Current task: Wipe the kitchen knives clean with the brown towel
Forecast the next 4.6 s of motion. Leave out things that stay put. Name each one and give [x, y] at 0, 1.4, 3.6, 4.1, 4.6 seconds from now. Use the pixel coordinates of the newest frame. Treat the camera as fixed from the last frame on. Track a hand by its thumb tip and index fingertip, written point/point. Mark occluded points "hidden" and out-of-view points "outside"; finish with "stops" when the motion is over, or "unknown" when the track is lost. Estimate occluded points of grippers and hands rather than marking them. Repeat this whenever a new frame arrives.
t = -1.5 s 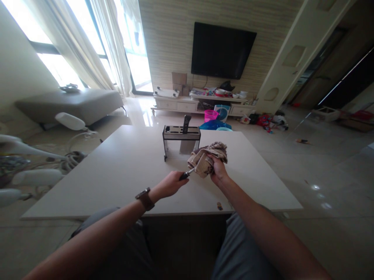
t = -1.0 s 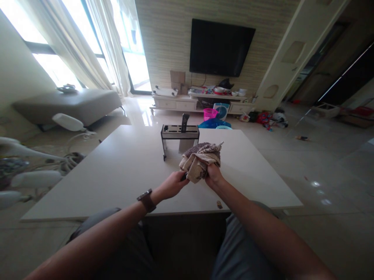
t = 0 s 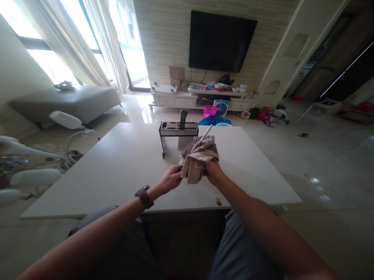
brown towel: [199, 159] [194, 162] [200, 154] [235, 141] [196, 158]
right hand: [195, 156]/[199, 147] [191, 159]/[195, 152] [198, 153]/[203, 148] [234, 136]/[234, 133] [193, 157]/[196, 151]

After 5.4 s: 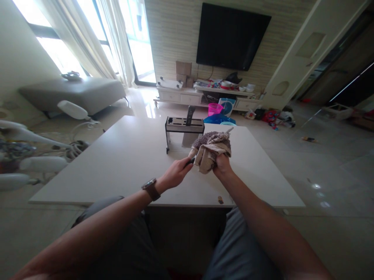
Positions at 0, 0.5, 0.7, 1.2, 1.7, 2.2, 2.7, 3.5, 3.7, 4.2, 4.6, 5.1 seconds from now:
brown towel: [210, 150] [240, 141] [229, 142] [200, 158] [201, 158] [201, 159] [202, 159] [206, 155] [207, 154] [210, 152] [202, 158] [202, 158]
black-handled honing steel: [207, 149] [208, 155] [201, 149] [201, 152] [202, 153] [202, 154] [202, 153] [204, 157] [205, 156] [199, 149] [202, 153] [202, 153]
right hand: [209, 147]/[212, 145] [237, 135]/[238, 133] [226, 139]/[227, 137] [197, 156]/[200, 151] stops

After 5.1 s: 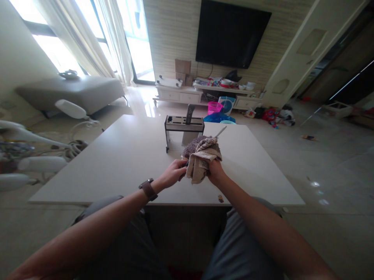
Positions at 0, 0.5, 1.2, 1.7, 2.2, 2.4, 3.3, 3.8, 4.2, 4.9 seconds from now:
brown towel: [202, 157] [202, 157] [202, 158] [215, 147] [235, 141] [215, 147] [216, 146] [231, 142] [233, 141] [224, 143]
right hand: [199, 156]/[201, 150] [199, 155]/[201, 150] [198, 156]/[202, 152] [214, 143]/[215, 141] [233, 136]/[232, 135] [214, 144]/[215, 142] [216, 142]/[216, 141] [234, 135]/[230, 132] [233, 136]/[232, 135] [224, 139]/[224, 138]

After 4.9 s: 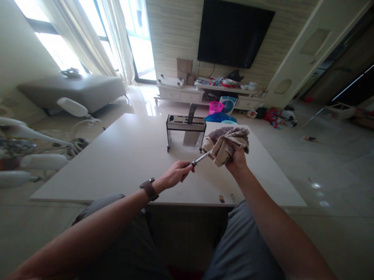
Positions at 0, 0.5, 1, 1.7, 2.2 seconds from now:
brown towel: [227, 143] [221, 147] [203, 158] stops
right hand: [227, 139]/[226, 138] [220, 142]/[220, 141] [199, 155]/[202, 149] stops

